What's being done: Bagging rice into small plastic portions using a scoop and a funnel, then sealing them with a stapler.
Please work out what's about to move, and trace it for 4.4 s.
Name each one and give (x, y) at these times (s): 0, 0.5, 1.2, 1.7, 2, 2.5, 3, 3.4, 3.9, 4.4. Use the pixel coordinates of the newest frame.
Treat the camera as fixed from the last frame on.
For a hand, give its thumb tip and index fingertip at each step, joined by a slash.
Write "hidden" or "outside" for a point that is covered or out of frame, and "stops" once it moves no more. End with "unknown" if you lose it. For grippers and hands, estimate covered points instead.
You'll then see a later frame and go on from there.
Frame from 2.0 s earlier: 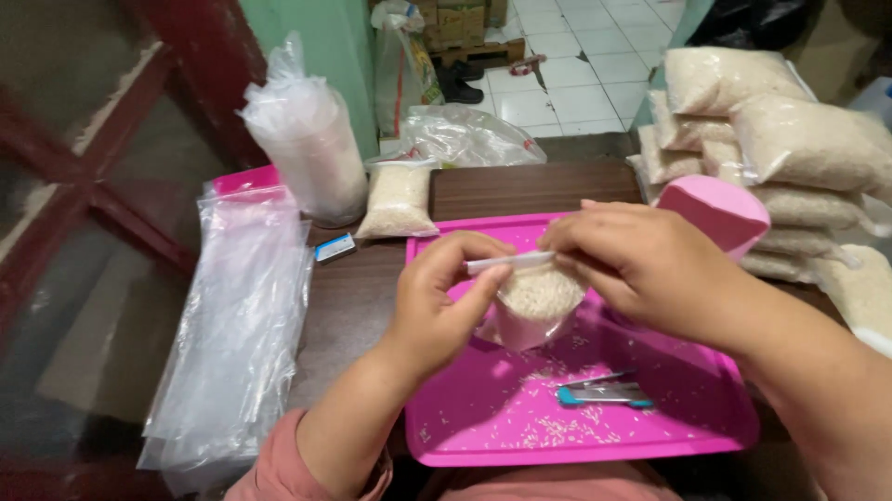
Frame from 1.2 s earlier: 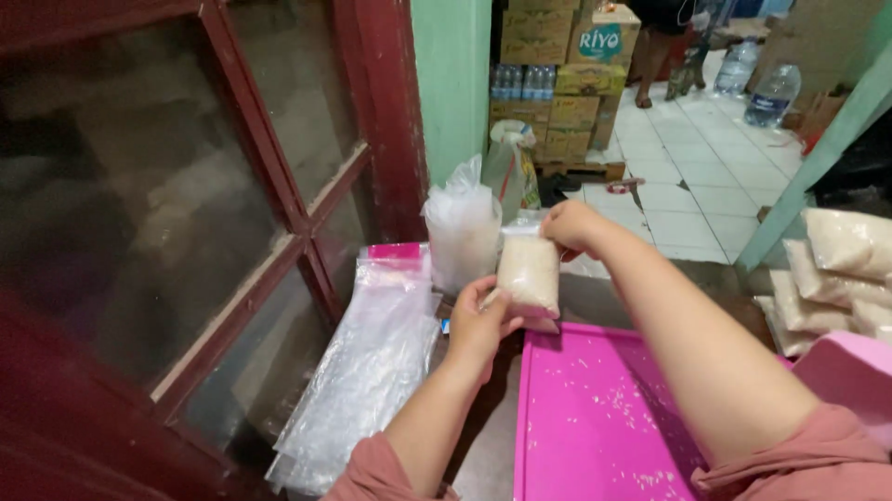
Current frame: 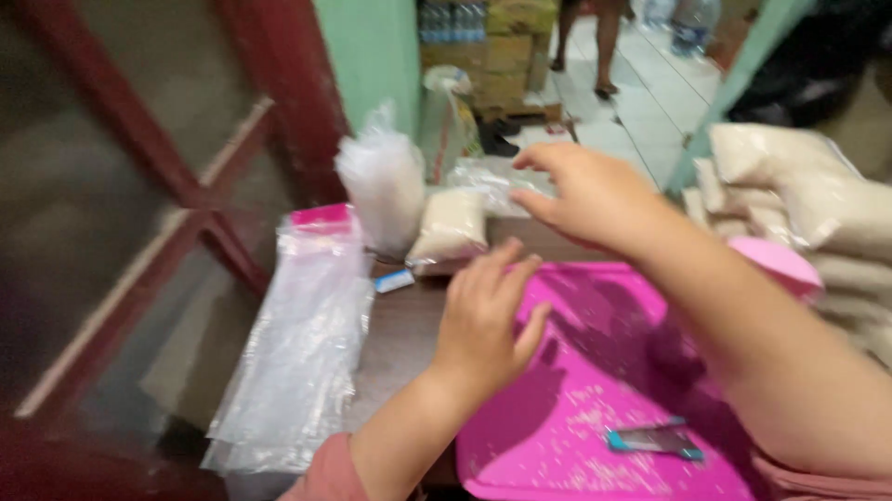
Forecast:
pink plastic scoop: (774, 267) (826, 313) outside outside outside outside outside outside outside outside
metal measuring cup: (679, 348) (785, 357) outside outside outside outside outside outside outside outside
left hand: (543, 311)/(536, 265) (765, 387)/(761, 319) outside outside outside outside outside outside outside outside
right hand: (520, 188)/(523, 167) (756, 319)/(777, 297) outside outside outside outside outside outside outside outside

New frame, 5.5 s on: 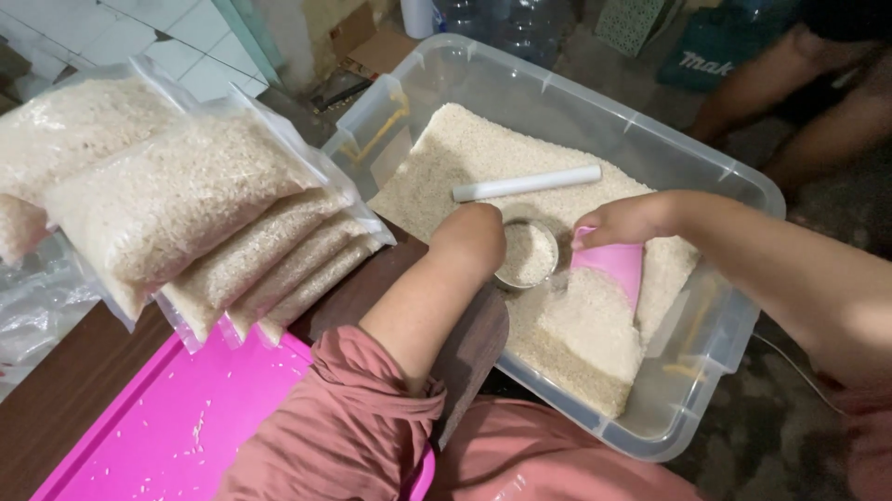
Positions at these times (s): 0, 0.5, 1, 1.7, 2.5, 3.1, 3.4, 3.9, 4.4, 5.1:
pink plastic scoop: (604, 276) (574, 199) (598, 282) (575, 187) (610, 284) (610, 284) (610, 284) (610, 284) (615, 274) (650, 324)
metal measuring cup: (525, 255) (525, 261) (525, 256) (525, 264) (525, 259) (526, 259) (526, 259) (526, 259) (534, 259) (548, 248)
white leveling pipe: (527, 184) (527, 184) (527, 184) (527, 184) (512, 192) (571, 292) (549, 293) (521, 194) outside outside
left hand: (486, 235)/(484, 237) (483, 236)/(481, 237) (491, 239)/(487, 242) (499, 232)/(504, 213) (499, 218)/(491, 192) (487, 147)/(444, 137) (493, 152)/(449, 139) (572, 252)/(529, 168) (522, 299)/(534, 222) (560, 315)/(516, 194)
right hand: (581, 237)/(579, 241) (569, 146)/(564, 138) (573, 259)/(577, 260) (567, 140)/(563, 127) (550, 209)/(546, 185) (654, 290)/(633, 286) (613, 286)/(589, 280) (566, 198)/(556, 174) (616, 228)/(609, 215) (687, 222)/(686, 207)

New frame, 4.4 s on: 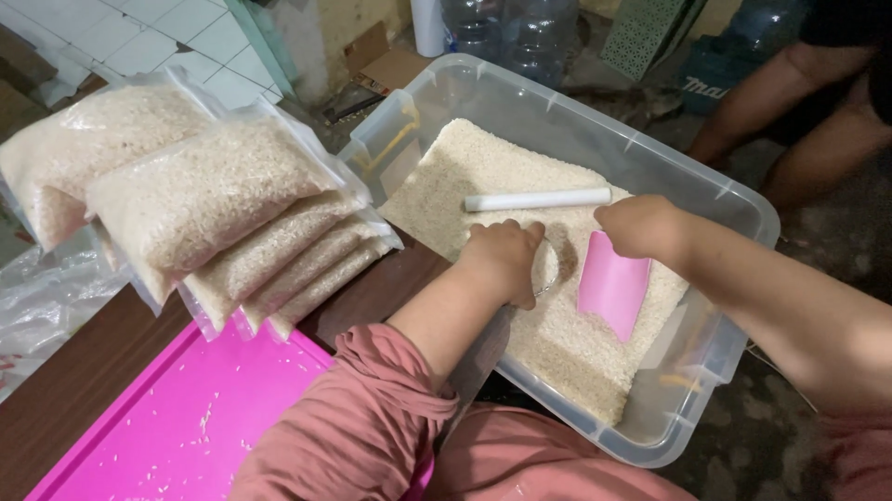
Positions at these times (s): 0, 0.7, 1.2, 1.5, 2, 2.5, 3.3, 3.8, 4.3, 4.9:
pink plastic scoop: (615, 283) (642, 293) (293, 485) outside outside (304, 440) stops
metal measuring cup: (537, 267) (551, 245) outside outside outside stops
left hand: (524, 305)/(537, 232) (561, 313)/(522, 200) outside outside outside outside unknown
right hand: (618, 241)/(611, 228) (683, 231)/(682, 218) (393, 412)/(336, 374) outside outside outside outside unknown

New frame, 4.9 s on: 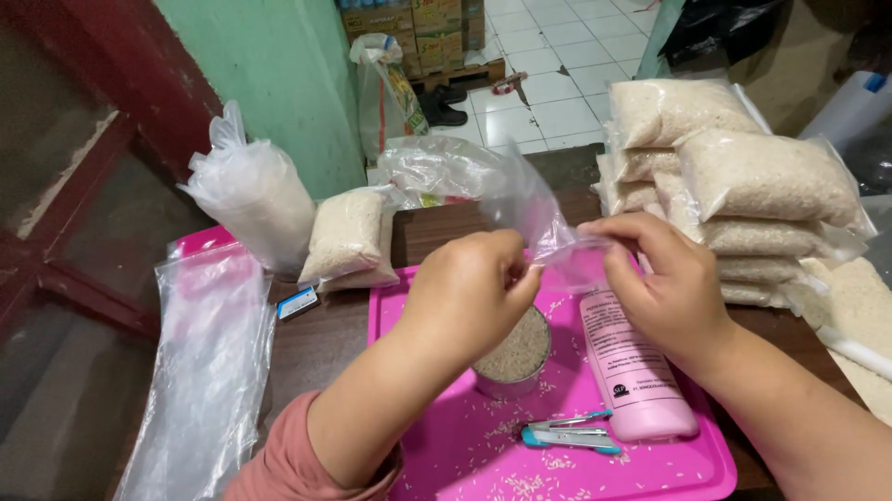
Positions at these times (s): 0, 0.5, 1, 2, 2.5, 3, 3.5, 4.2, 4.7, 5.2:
clear plastic bag: (541, 223) (529, 233) (527, 248) (546, 260) (562, 266) (474, 366) (459, 399) (435, 376) (422, 366) (425, 348)
left hand: (539, 272)/(517, 270) (509, 259)/(508, 263) (490, 245)/(495, 237) (518, 278)/(511, 275) (529, 312)/(524, 303) (514, 458)/(503, 233) (476, 439)/(452, 253) (421, 407)/(453, 294) (455, 434)/(449, 305) (457, 415)/(440, 297)
right hand: (601, 245)/(587, 235) (585, 272)/(569, 244) (588, 256)/(576, 223) (569, 288)/(577, 229) (593, 253)/(583, 241) (510, 292)/(506, 288) (482, 312)/(479, 308) (469, 406)/(444, 382) (453, 414)/(431, 391) (664, 459)/(592, 372)

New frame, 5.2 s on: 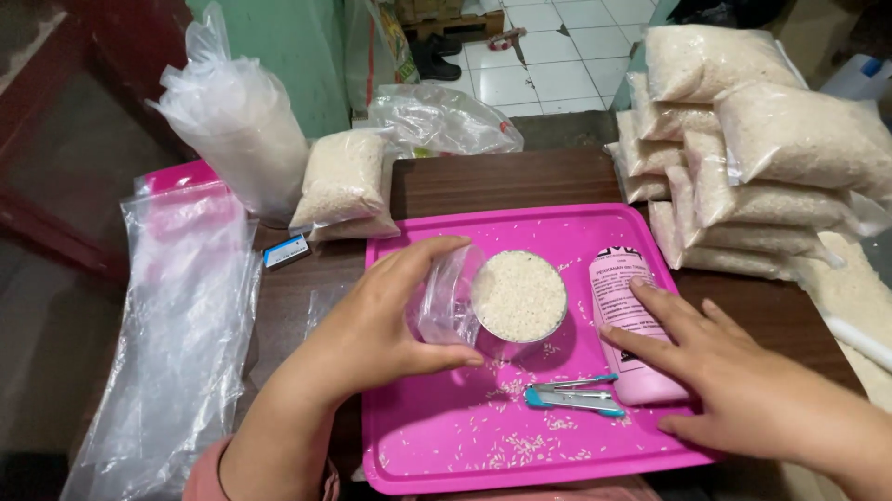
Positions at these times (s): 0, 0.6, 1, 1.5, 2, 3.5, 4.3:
pink plastic scoop: (634, 323) (657, 285) (725, 252) (634, 238) (633, 241) (673, 265) (718, 272)
clear plastic bag: (443, 299) (434, 292) (415, 286) (433, 299) (434, 308) (455, 308) (461, 307)
left hand: (477, 371)/(463, 245) (443, 351)/(444, 244) (413, 337)/(418, 239) (445, 355)/(451, 244) (455, 360)/(457, 260) (477, 344)/(469, 252) (490, 350)/(474, 238)
right hand: (668, 421)/(605, 334) (711, 336)/(676, 279) (812, 234)/(801, 170) (713, 176)/(702, 125) (676, 300)/(675, 157) (738, 311)/(734, 200) (782, 338)/(825, 187)

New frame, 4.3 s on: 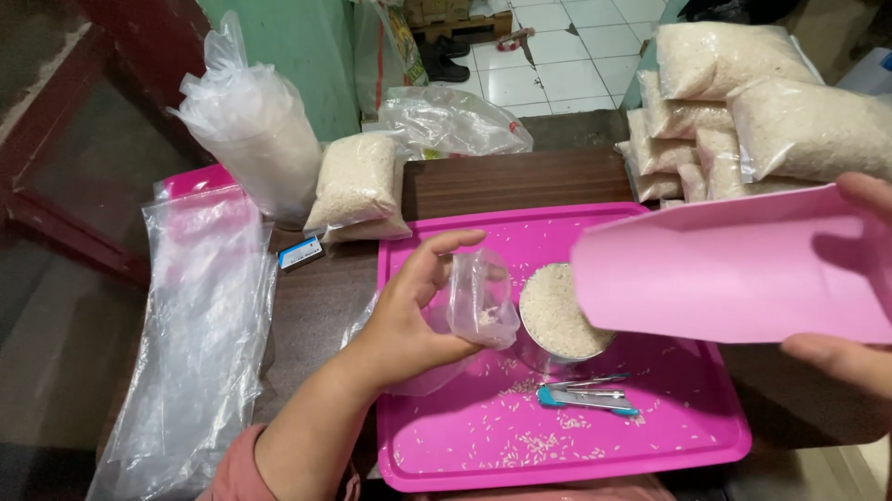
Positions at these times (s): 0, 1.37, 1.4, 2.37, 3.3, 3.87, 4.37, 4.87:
pink plastic scoop: (732, 270) (753, 265) (759, 263) (689, 259) (727, 287) (687, 259) (624, 265) (666, 271)
left hand: (503, 349)/(486, 238) (496, 339)/(487, 239) (496, 336)/(487, 238) (494, 333)/(482, 257) (491, 328)/(469, 247) (491, 331)/(467, 251) (499, 349)/(479, 251) (486, 330)/(463, 237)
right hand: (798, 336)/(841, 183) (812, 325)/(859, 180) (811, 323)/(857, 176) (772, 276)/(738, 177) (760, 348)/(774, 209) (760, 277)/(732, 177) (689, 325)/(710, 189) unknown

